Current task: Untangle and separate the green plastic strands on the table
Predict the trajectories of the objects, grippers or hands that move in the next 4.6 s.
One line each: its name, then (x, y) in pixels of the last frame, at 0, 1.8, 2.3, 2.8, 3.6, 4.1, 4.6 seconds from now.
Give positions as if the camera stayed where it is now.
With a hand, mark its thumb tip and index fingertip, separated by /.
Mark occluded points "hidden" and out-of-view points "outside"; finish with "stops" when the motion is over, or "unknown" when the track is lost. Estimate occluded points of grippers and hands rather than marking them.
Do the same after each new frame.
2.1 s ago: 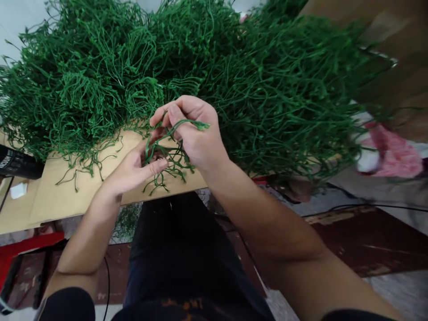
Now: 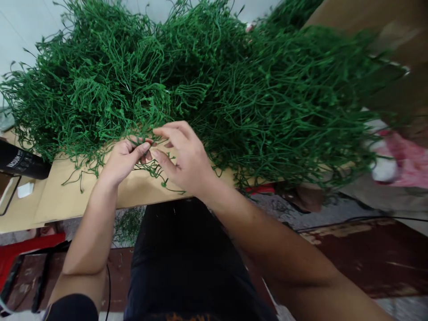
left hand: (156, 143)/(151, 152) (137, 138)/(133, 146) (145, 144)/(140, 151) (144, 142)/(137, 151) (139, 146)/(140, 149) (147, 149)/(148, 152) (140, 142)/(140, 150)

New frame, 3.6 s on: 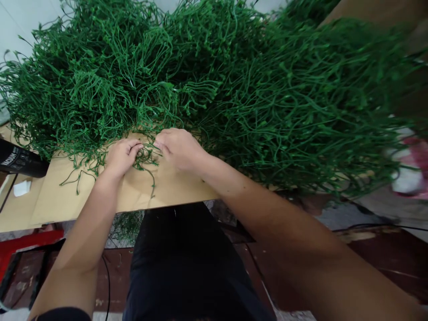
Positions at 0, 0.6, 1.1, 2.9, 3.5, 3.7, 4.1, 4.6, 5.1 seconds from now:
tangled bunch of green plastic strands: (147, 154) (157, 158) (150, 151) (148, 147) (143, 145) (138, 146) (140, 149) (138, 151) (134, 148)
left hand: (141, 145)/(142, 149) (150, 149)/(150, 152) (143, 142)/(142, 150) (139, 139)/(139, 145) (138, 133)/(137, 139) (132, 131)/(131, 140) (138, 129)/(137, 140) (138, 134)/(133, 146) (123, 129)/(129, 139)
right hand: (156, 143)/(158, 151) (173, 157)/(182, 169) unknown

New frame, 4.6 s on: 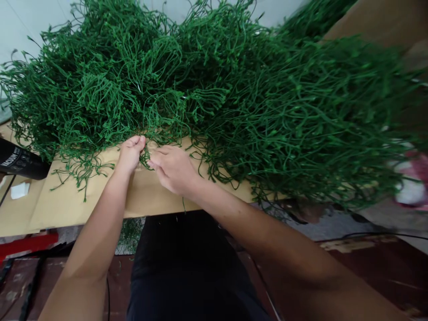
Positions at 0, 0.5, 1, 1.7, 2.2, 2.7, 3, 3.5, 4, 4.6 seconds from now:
tangled bunch of green plastic strands: (145, 155) (141, 152) (153, 147) (149, 146) (150, 146) (150, 153) (155, 155) (134, 154) (154, 156) (151, 153)
left hand: (145, 138)/(140, 150) (130, 132)/(136, 143) (145, 129)/(147, 137) (134, 128)/(134, 139) (148, 137)/(148, 147) (146, 144)/(144, 151) (150, 144)/(150, 149) (133, 142)/(131, 151) (154, 149)/(154, 152) (152, 143)/(147, 155)
right hand: (150, 161)/(154, 169) (145, 161)/(142, 169) (236, 100)/(226, 91) (154, 138)/(162, 144) (155, 138)/(166, 146) (157, 149)/(165, 160) (163, 157)/(170, 170) (187, 200)/(197, 217) (227, 113)/(233, 83) (148, 162)/(160, 160)

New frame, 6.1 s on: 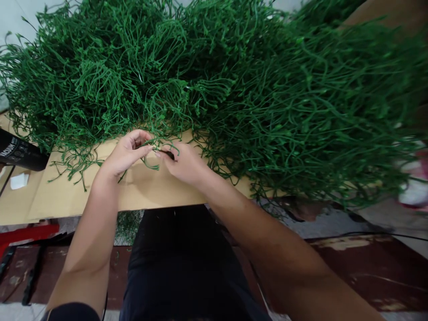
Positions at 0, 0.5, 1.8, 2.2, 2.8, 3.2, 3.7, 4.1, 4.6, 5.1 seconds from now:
tangled bunch of green plastic strands: (152, 149) (149, 154) (140, 147) (152, 150) (146, 151) (136, 145) (148, 150) (152, 147) (138, 146) (154, 153)
left hand: (154, 149)/(150, 142) (154, 144)/(147, 149) (134, 134)/(136, 142) (152, 137)/(148, 146) (151, 135)/(151, 147) (135, 128)/(136, 142) (153, 136)/(152, 148) (156, 137)/(151, 150) (138, 134)/(140, 141) (157, 149)/(157, 155)
right hand: (158, 154)/(160, 159) (155, 158)/(154, 163) (191, 170)/(191, 183) (234, 123)/(255, 87) (159, 161)/(161, 169) (209, 143)/(206, 150) (153, 161)/(156, 153) (167, 139)/(164, 150) (148, 187)/(155, 198) unknown

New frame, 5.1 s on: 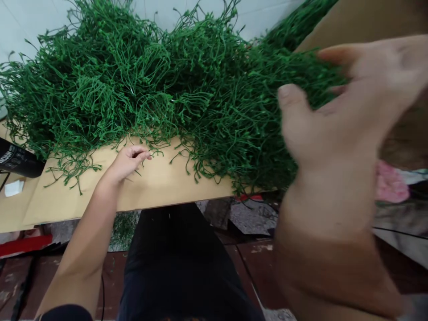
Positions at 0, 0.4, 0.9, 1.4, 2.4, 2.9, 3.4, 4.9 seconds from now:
tangled bunch of green plastic strands: (147, 157) (132, 164) (109, 180) hidden hidden hidden hidden hidden
tangled bunch of green plastic strands: (72, 167) (72, 167) (72, 167) (72, 167) (97, 159) (136, 129) (145, 138) (170, 164)
left hand: (149, 153)/(150, 159) (138, 144)/(138, 151) (110, 176)/(111, 178) (95, 238)/(96, 239) (109, 171)/(108, 170) (133, 109)/(130, 120) (146, 101)/(143, 119) (295, 2)/outside

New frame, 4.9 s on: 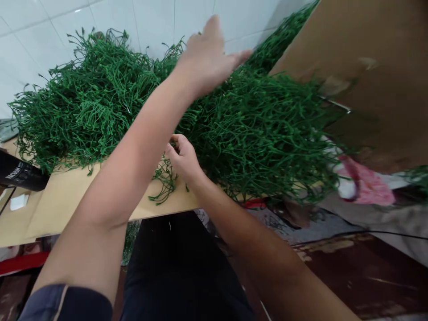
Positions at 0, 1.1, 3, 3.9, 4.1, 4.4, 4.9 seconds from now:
tangled bunch of green plastic strands: (165, 176) (113, 175) (126, 176) stops
left hand: (247, 52)/(231, 36) (128, 158)/(130, 162) (128, 153)/(127, 161) (123, 151)/(123, 158) (126, 148)/(126, 156) (130, 151)/(127, 162) (132, 153)/(130, 156)
right hand: (162, 144)/(165, 141) (136, 159)/(136, 135) (180, 141)/(187, 119) unknown

